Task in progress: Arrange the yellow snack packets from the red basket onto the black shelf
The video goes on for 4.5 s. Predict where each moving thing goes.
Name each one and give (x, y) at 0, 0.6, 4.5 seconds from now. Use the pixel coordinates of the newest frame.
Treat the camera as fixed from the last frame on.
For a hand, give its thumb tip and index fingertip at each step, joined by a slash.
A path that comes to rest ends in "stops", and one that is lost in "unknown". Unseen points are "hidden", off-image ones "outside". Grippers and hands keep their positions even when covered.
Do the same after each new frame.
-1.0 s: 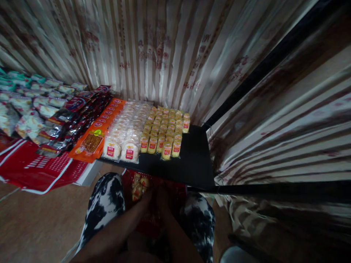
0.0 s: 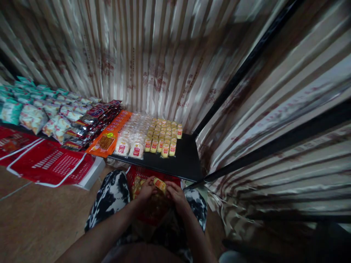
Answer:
yellow snack packet: (160, 185) (169, 177) (180, 136)
left hand: (157, 186)/(155, 177) (169, 183)/(165, 179) unknown
right hand: (166, 186)/(165, 184) (179, 170)/(177, 169) (152, 192)/(147, 190)

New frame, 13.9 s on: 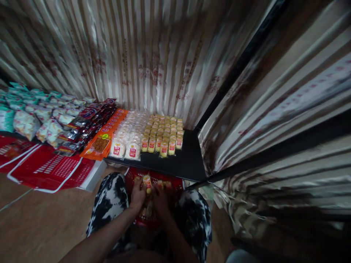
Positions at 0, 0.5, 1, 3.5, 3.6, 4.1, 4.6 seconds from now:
yellow snack packet: (147, 183) (167, 176) (183, 149) (180, 146) stops
left hand: (144, 185)/(144, 179) (164, 177)/(163, 168) (182, 160)/(183, 153) unknown
right hand: (153, 187)/(150, 185) (170, 182)/(169, 175) (186, 155)/(185, 152) (152, 186)/(148, 183) (153, 187)/(148, 183) (155, 190)/(151, 183) (154, 192)/(151, 181)

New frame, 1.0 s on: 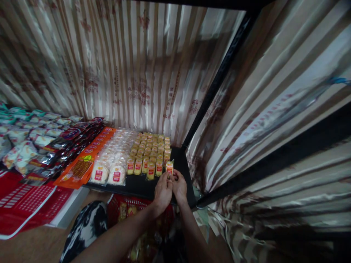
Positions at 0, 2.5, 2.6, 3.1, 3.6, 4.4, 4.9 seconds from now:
yellow snack packet: hidden hidden hidden (130, 220) (129, 222) (149, 199) (158, 189)
right hand: (172, 175)/(172, 171) (138, 213)/(134, 210) (139, 214)/(134, 210) (139, 220)/(135, 211) (137, 223)/(133, 210) (155, 198)/(153, 195) (164, 194)/(163, 191)

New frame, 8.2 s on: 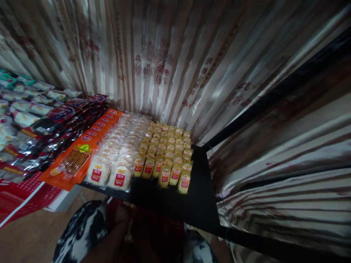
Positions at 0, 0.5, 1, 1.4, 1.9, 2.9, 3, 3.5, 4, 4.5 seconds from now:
yellow snack packet: hidden hidden (142, 229) (144, 252) (148, 251) (179, 220) (183, 217) (177, 191) (171, 183) (174, 183)

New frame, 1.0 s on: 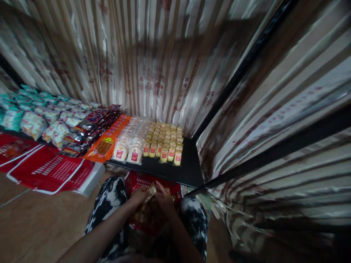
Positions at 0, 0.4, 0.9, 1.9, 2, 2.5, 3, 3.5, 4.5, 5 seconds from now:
yellow snack packet: (152, 191) (154, 197) (157, 197) (175, 175) (177, 175) (174, 163) (170, 159) stops
left hand: (152, 192)/(153, 193) (156, 191)/(155, 193) (150, 204)/(154, 193) (173, 176)/(172, 179) (176, 174)/(176, 177) (167, 171)/(170, 167) (168, 169)/(172, 164) (170, 169)/(173, 161) (159, 191)/(160, 190) (161, 188)/(162, 188)
right hand: (155, 193)/(154, 183) (163, 199)/(161, 190) (165, 197)/(164, 192) (177, 178)/(177, 175) (178, 177)/(177, 173) (176, 166)/(179, 160) (174, 164)/(172, 164) (177, 167)/(176, 162) (157, 193)/(154, 192) unknown

